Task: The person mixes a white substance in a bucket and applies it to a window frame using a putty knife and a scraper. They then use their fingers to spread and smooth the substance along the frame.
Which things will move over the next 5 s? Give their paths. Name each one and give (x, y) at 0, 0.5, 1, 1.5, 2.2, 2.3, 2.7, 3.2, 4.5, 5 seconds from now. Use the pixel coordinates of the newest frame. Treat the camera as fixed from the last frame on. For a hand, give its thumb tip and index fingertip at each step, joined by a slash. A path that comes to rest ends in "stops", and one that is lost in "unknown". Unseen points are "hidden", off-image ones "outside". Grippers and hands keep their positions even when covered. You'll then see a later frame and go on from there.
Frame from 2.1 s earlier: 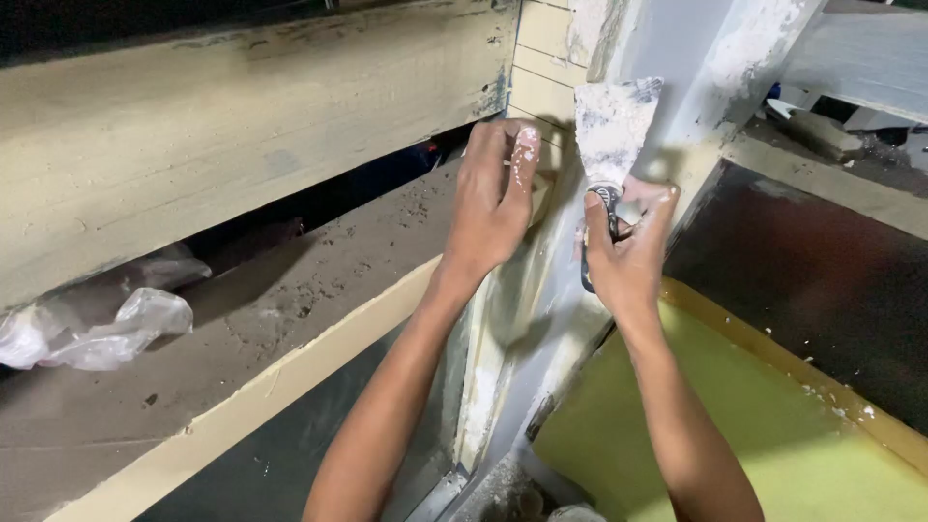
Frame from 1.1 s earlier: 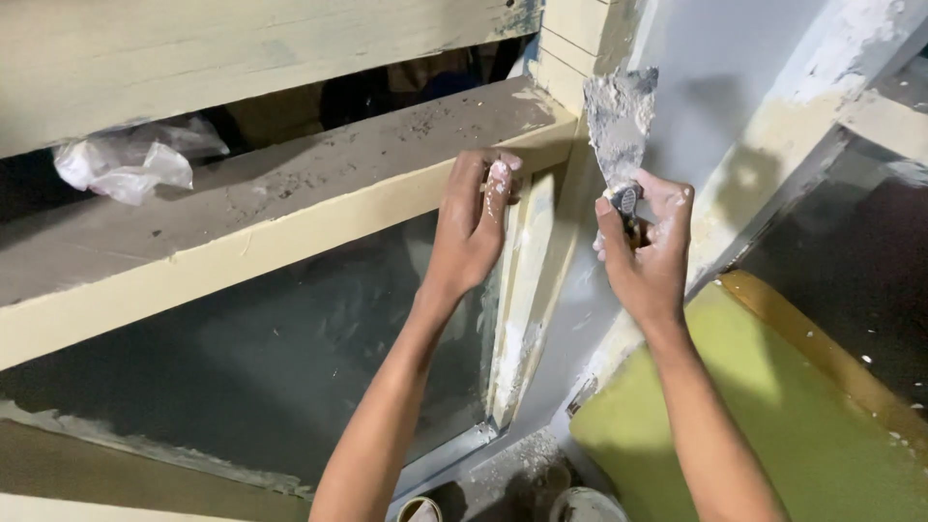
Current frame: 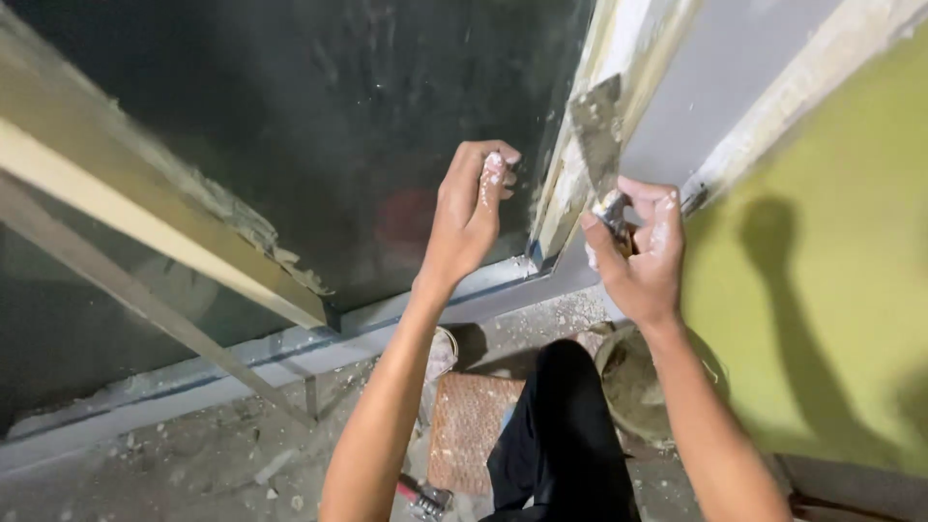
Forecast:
metal putty knife with black and yellow handle: (606, 191) (654, 310) (672, 425) (632, 424) (607, 394) (608, 389) (614, 390) (614, 392) (616, 386) (611, 385)
left hand: (498, 161)/(512, 158) (525, 291)/(537, 275) (575, 395)/(579, 380) (560, 434)/(552, 410) (556, 436)/(557, 402) (557, 436)/(557, 403) (545, 430)/(555, 402) (541, 428)/(554, 399) (546, 418)/(559, 388) (538, 424)/(556, 388)
right hand: (589, 222)/(623, 189) (641, 335)/(669, 305) (667, 445)/(683, 422) (640, 443)/(637, 416) (622, 414)/(618, 399) (620, 405)/(616, 395) (625, 407)/(626, 394) (621, 408)/(622, 394) (626, 401)/(635, 392) (622, 401)/(623, 388)

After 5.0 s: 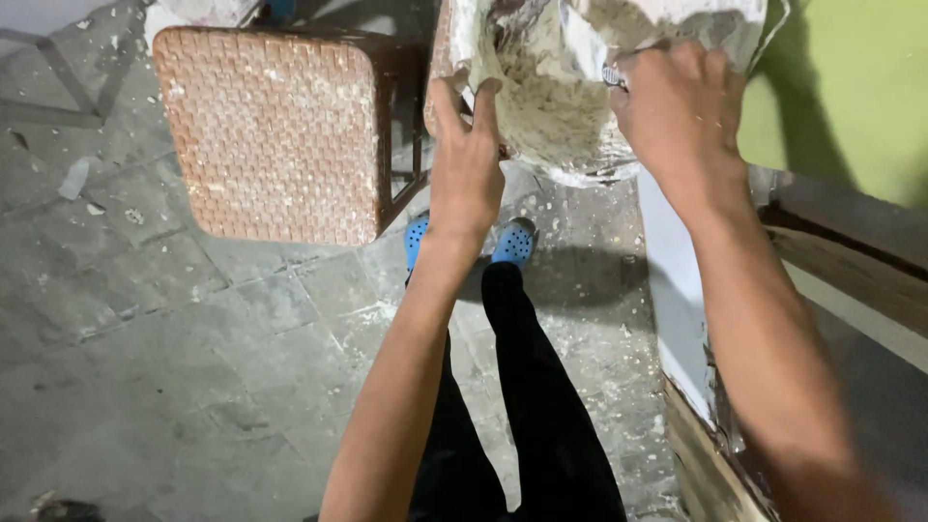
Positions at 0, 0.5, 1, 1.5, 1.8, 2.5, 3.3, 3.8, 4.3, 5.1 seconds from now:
metal putty knife with black and yellow handle: (602, 68) (603, 67) (610, 76) (599, 68) (605, 64) (599, 65) (591, 59) (594, 34) (590, 54) (593, 40)
left hand: (457, 164)/(490, 78) (464, 164)/(494, 75) (463, 166)/(498, 78) (456, 159)/(489, 69) (454, 161)/(489, 73) (454, 155)/(488, 62) (457, 156)/(484, 74) (457, 151)/(481, 69) (455, 167)/(481, 79) (480, 162)/(494, 74)
right hand: (621, 99)/(625, 71) (620, 101)/(627, 77) (623, 110)/(639, 77) (641, 88)/(632, 82) (621, 91)/(635, 66) (634, 84)/(629, 82) (611, 91)/(617, 62) (601, 66)/(609, 29) (593, 84)/(612, 52) (603, 58)/(624, 54)

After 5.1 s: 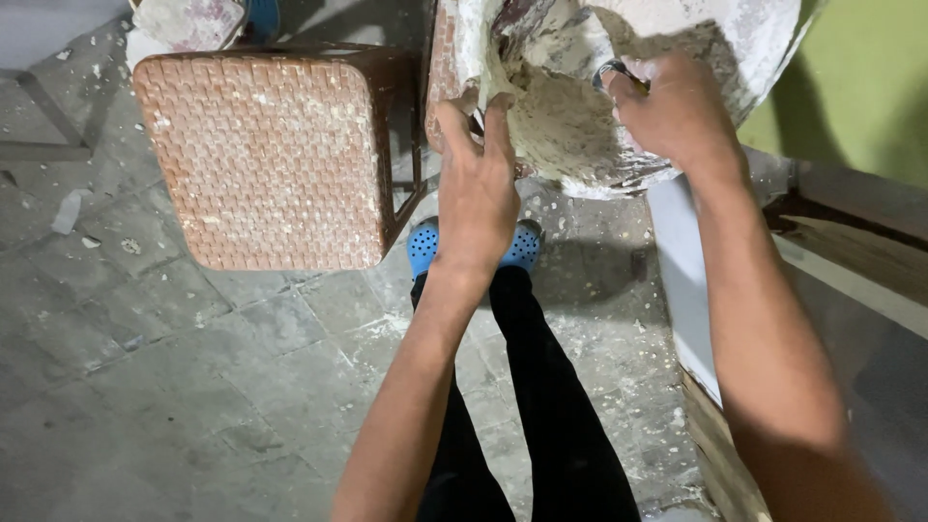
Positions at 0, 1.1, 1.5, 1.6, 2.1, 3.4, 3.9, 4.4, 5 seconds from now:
metal putty knife with black and yellow handle: (600, 67) hidden hidden hidden hidden hidden hidden hidden (734, 36)
dark red plastic scraper: (519, 16) (519, 16) (519, 16) (519, 16) (519, 16) (519, 16) (571, 41) (604, 58) (612, 59)
left hand: (478, 183)/(495, 96) (489, 185)/(520, 100) (487, 187)/(520, 91) (484, 184)/(517, 87) (469, 181)/(506, 88) (470, 172)/(497, 94) (471, 176)/(493, 95) (460, 181)/(487, 96) (470, 189)/(506, 105)
right hand: (609, 85)/(631, 82) (602, 16)/(609, 14) (588, 14)/(624, 5) (597, 32)/outside (685, 78)/(695, 84) unknown

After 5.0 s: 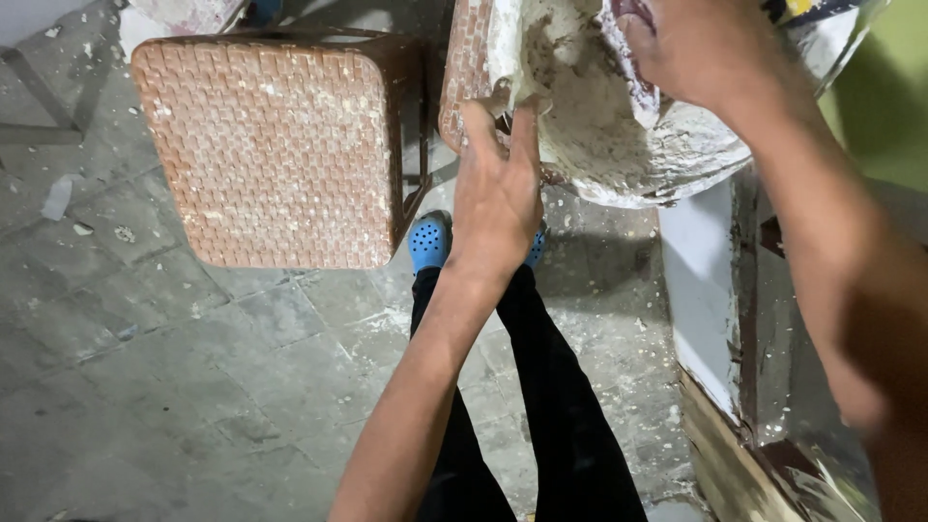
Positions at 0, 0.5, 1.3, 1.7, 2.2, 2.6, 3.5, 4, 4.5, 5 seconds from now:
dark red plastic scraper: (632, 43) (628, 50) (620, 63) (628, 136) (699, 109) hidden hidden hidden hidden hidden
left hand: (488, 184)/(526, 94) (491, 184)/(530, 92) (473, 200)/(511, 110) (427, 232)/(420, 165) outside unknown
right hand: (627, 31)/(638, 6) (630, 16)/(647, 4) (662, 13)/outside (689, 127)/(669, 120) (859, 128)/(811, 36) unknown

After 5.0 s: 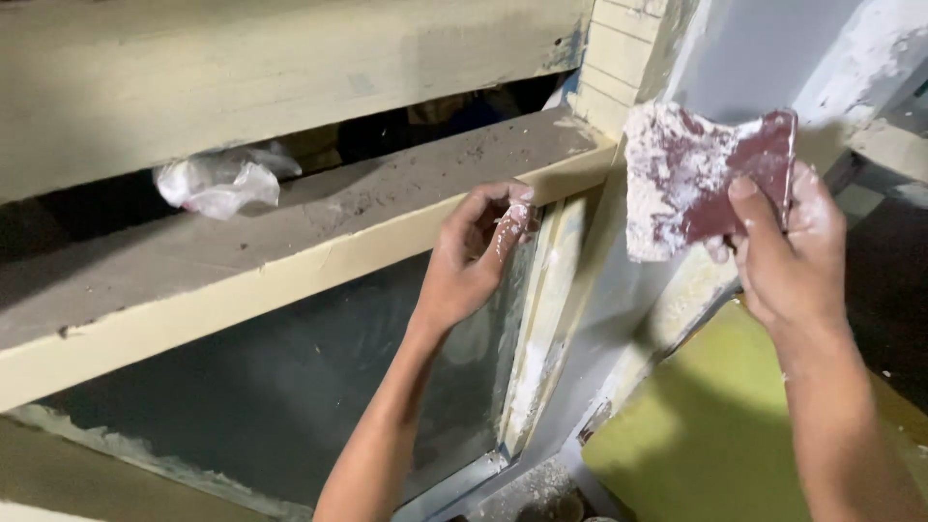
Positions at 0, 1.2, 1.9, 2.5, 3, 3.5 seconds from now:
dark red plastic scraper: (706, 178) (636, 85) (675, 64) outside (678, 78) (774, 43)
left hand: (524, 220)/(529, 196) (499, 91)/(511, 101) (518, 90)/(528, 98) (534, 76)/(540, 88) (516, 72)/(536, 89) (528, 73)/(549, 89)
right hand: (739, 183)/(750, 161) (626, 138)/(602, 111) (645, 122)/(635, 98) (702, 17)/(688, 8) (653, 119)/(639, 98) (797, 63)/(788, 40)

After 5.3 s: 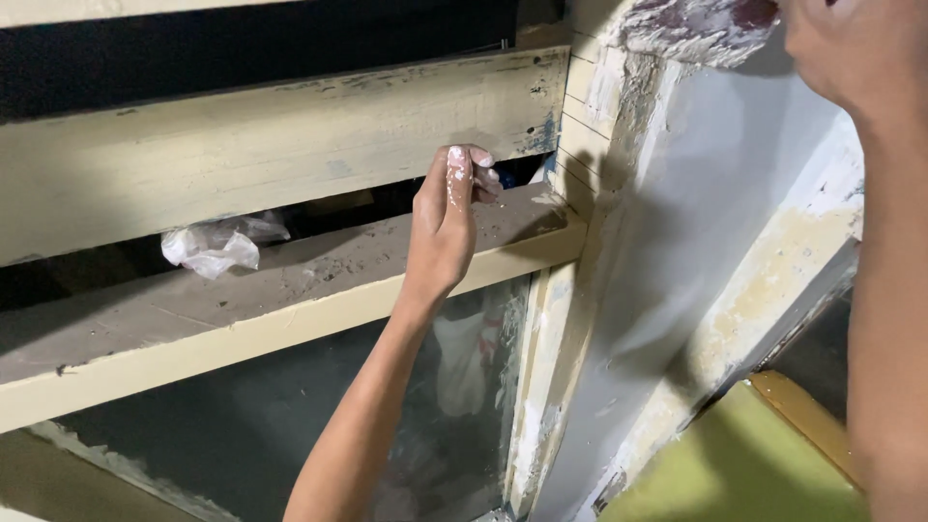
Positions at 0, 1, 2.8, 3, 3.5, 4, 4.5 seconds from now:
dark red plastic scraper: (700, 26) (619, 123) (688, 44) (636, 67) (605, 50) (668, 50) (656, 63)
left hand: (461, 157)/(489, 165) (459, 156)/(490, 167) (464, 145)/(498, 155) (464, 143)/(494, 152) (463, 133)/(491, 151) (463, 144)/(489, 157) (466, 148)/(495, 162)
right hand: (802, 11)/(802, 9) (613, 156)/(603, 143) (747, 26)/(770, 1) (652, 54)/(674, 19) (631, 32)/(643, 5) (701, 21)/(713, 13) (675, 90)/(677, 84)

